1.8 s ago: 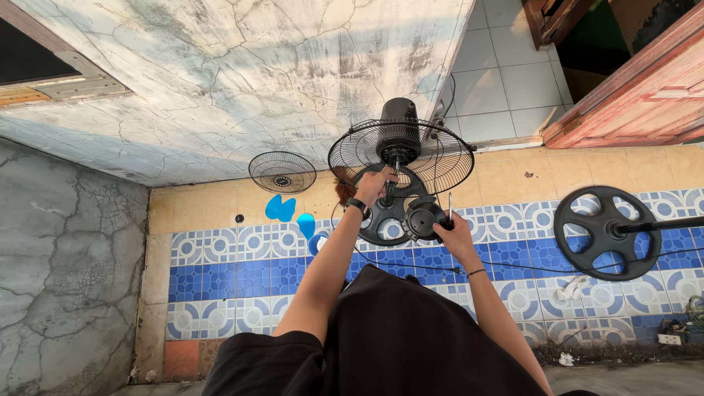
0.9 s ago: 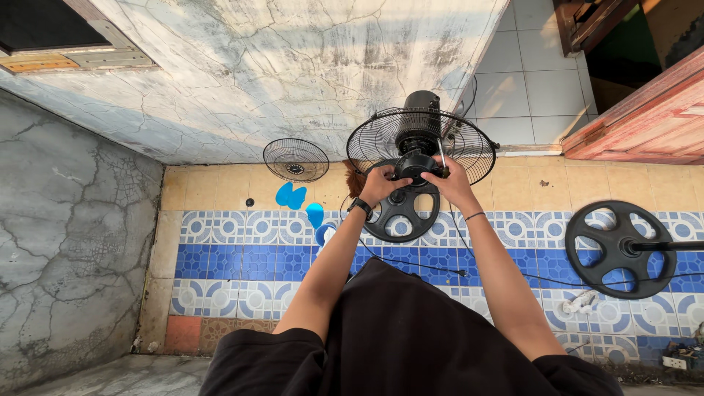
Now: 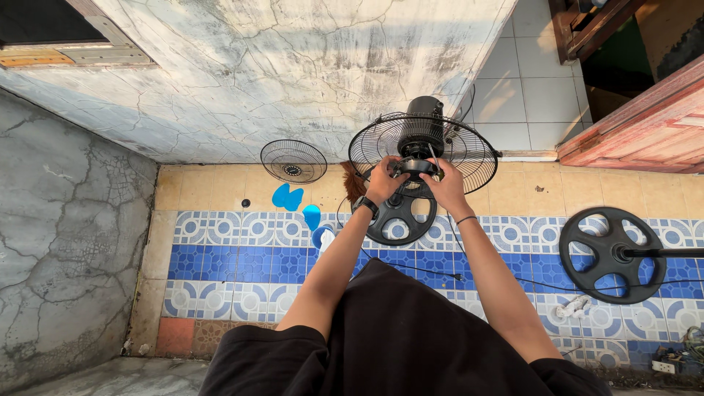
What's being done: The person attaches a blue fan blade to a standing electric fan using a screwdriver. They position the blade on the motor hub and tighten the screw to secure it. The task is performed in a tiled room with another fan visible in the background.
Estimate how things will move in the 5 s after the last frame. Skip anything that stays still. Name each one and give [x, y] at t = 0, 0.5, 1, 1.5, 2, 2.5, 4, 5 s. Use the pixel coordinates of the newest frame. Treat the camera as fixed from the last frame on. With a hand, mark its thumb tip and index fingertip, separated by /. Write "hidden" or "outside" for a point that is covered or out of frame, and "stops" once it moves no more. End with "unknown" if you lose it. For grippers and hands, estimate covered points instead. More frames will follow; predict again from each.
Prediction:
black round blade hub: [415, 168] [417, 170] [413, 184] [412, 183] [410, 183] [433, 183] [422, 202] [416, 180]
screwdriver: [436, 164] [430, 176] [418, 206] [418, 202] [429, 189] [447, 187] [443, 195] [440, 168]
black standing fan with rear grille: [422, 130] [422, 130] [422, 130] [422, 130] [417, 125] [422, 128] [432, 121] [437, 116]
left hand: [407, 176]/[397, 161] [404, 166]/[397, 169] [405, 187]/[405, 189] [402, 180]/[402, 186] [393, 164]/[388, 166] [408, 174]/[402, 172] [407, 154]/[402, 157] [412, 114]/[401, 115]
right hand: [421, 175]/[428, 162] [419, 177]/[426, 170] [420, 208]/[419, 202] [416, 206]/[418, 186] [426, 195]/[423, 181] [440, 193]/[441, 183] [442, 202]/[439, 194] [429, 189]/[435, 177]

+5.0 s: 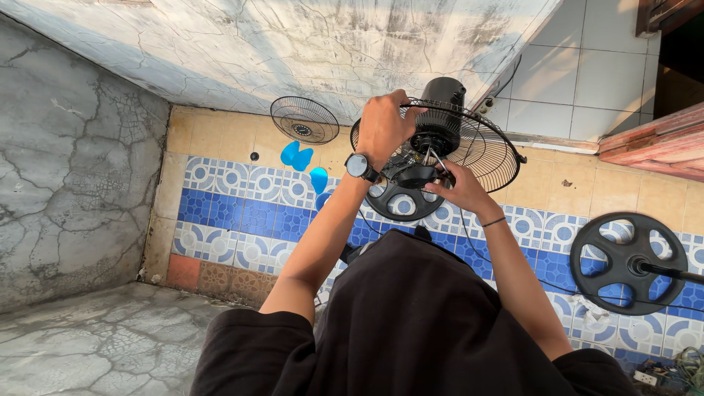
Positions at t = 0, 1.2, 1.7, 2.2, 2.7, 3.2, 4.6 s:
black round blade hub: [415, 176] [393, 171] [394, 164] [399, 159] [393, 122] [401, 94] [424, 47]
left hand: [418, 107]/[406, 106] [418, 111]/[404, 108] [416, 112]/[403, 109] [415, 112]/[401, 108] [390, 160]/[387, 157] [391, 158]/[396, 157] [398, 147]/[398, 142]
right hand: [427, 188]/[436, 175] [421, 175]/[429, 162] [425, 177]/[431, 166] [426, 174]/[434, 170] [426, 183]/[428, 174] [419, 181]/[424, 174] [419, 169]/[431, 167]

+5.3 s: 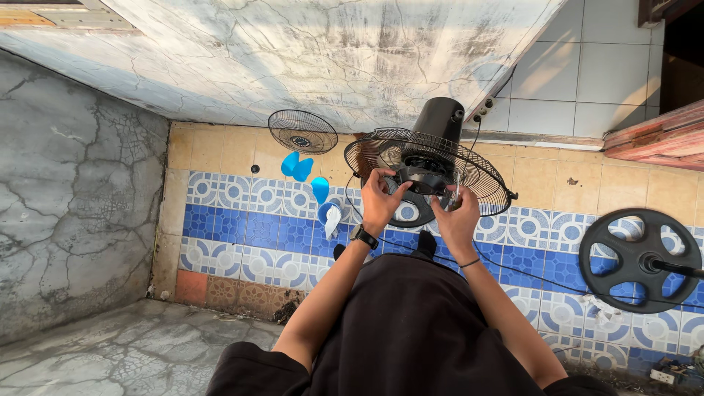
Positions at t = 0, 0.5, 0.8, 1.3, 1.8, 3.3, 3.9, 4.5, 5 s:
black round blade hub: [422, 179] [394, 293] stops
screwdriver: [458, 194] [458, 217] [431, 218] [406, 204] [429, 199] [429, 194] [442, 285] [471, 206] [461, 186]
blue fan blade: [320, 189] [320, 189] [320, 189] [320, 189] [320, 189] [400, 163] [414, 236] [422, 166] [426, 159]
black standing fan with rear grille: [433, 136] [391, 291] stops
left hand: [408, 185]/[392, 177] [381, 189]/[392, 196] [362, 196]/[375, 202] [349, 186]/[360, 192] [337, 171]/[348, 176] [353, 224]/[355, 222] [382, 266]/[380, 259] [382, 206]/[379, 187] [402, 191]/[401, 181]
right hand: [434, 197]/[449, 190] [442, 217]/[434, 216] [413, 224]/[406, 225] [399, 216]/[390, 218] [428, 184]/[422, 182] [410, 191]/[419, 193] [424, 274]/[429, 263] [447, 206]/[454, 201] [450, 189]/[455, 188]

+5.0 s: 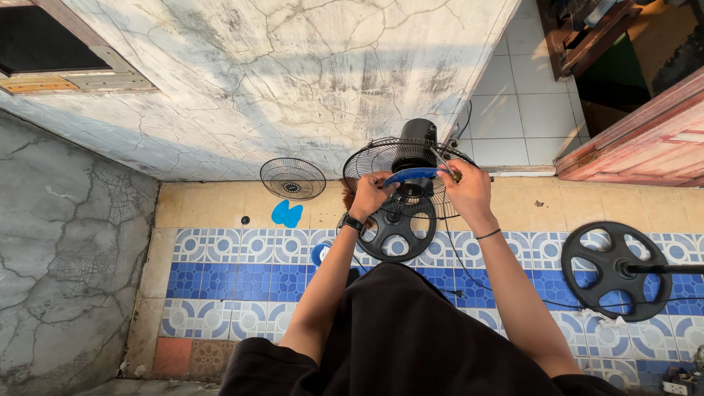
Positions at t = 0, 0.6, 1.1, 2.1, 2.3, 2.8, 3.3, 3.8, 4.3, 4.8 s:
screwdriver: [448, 167] [461, 167] [461, 172] [436, 160] [441, 155] [442, 153] [435, 157] [434, 158] [447, 162] [461, 185]
blue fan blade: [411, 175] [425, 166] [434, 166] [408, 161] [409, 163] [407, 163] [405, 166] [404, 164] [411, 160] [434, 158]
left hand: [398, 186]/[396, 178] [404, 180]/[401, 167] [406, 180]/[405, 163] [400, 181]/[388, 183] [401, 182]/[386, 186] [402, 179]/[390, 180] [402, 185]/[388, 188] [401, 180]/[391, 185] [400, 177]/[389, 188] [410, 173]/[407, 172]
right hand: [439, 171]/[444, 170] [453, 167]/[461, 164] [458, 171]/[466, 161] [435, 160]/[435, 148] [435, 155]/[436, 145] [433, 153]/[432, 146] [428, 156]/[425, 149] [431, 155]/[428, 147] [441, 163]/[453, 149] [435, 180]/[445, 186]

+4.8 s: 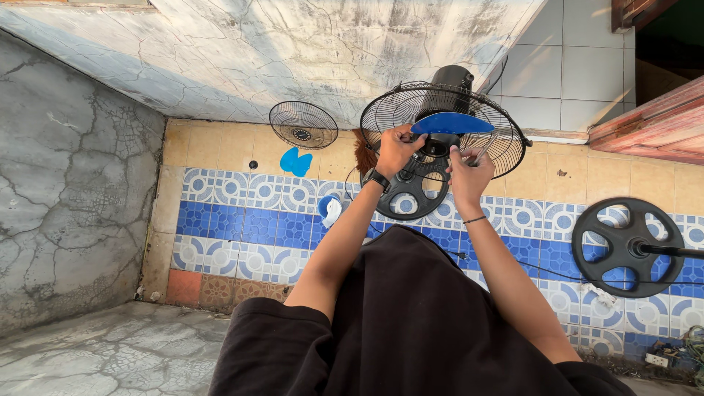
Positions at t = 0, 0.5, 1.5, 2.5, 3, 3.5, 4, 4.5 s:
screwdriver: [477, 155] [448, 127] [453, 127] [455, 125] [482, 145] [488, 125] [481, 126] [485, 132]
blue fan blade: [451, 123] [440, 128] [428, 138] [432, 155] [433, 117] [439, 116] [436, 124] [440, 124]
left hand: [424, 138]/[420, 136] [425, 141]/[422, 134] [384, 132]/[402, 130] [408, 158]/[405, 153] [411, 135]/[405, 142] [413, 144]/[408, 135] [417, 145]/[411, 140] [420, 137]/[417, 131]
right hand: [450, 147]/[460, 155] [442, 130]/[458, 105] [441, 129]/[450, 128] [439, 141]/[444, 129] [446, 142]/[464, 130] [458, 120]/[465, 119] stops

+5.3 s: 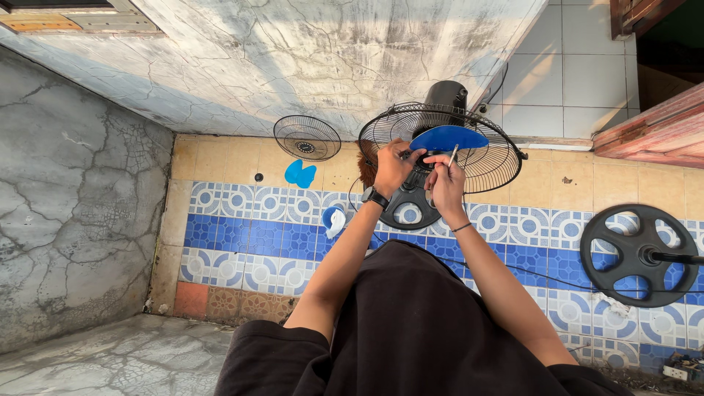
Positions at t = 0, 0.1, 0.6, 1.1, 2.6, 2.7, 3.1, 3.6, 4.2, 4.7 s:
screwdriver: [451, 161] [449, 159] [437, 185] [440, 191] [453, 190] [455, 192] [458, 192] [460, 196] [441, 189] [427, 196]
blue fan blade: [448, 139] [447, 137] [443, 141] [442, 147] [447, 157] [446, 156] [444, 157] [437, 152] [433, 151] [430, 149]
left hand: [422, 152]/[419, 146] [421, 151]/[419, 146] [414, 157]/[416, 162] [416, 161]/[427, 162] [426, 177]/[434, 177] [426, 178]/[436, 176] [424, 179]/[434, 173] [421, 176]/[437, 170] [417, 174]/[432, 173] [420, 172]/[433, 163]
right hand: [439, 163]/[427, 162] [435, 161]/[424, 160] [414, 185]/[417, 179] [425, 187]/[431, 183] [429, 191]/[435, 186] [430, 190]/[436, 184] [432, 189]/[437, 183] [431, 190]/[448, 177] [427, 189]/[429, 184] [418, 199]/[419, 189]

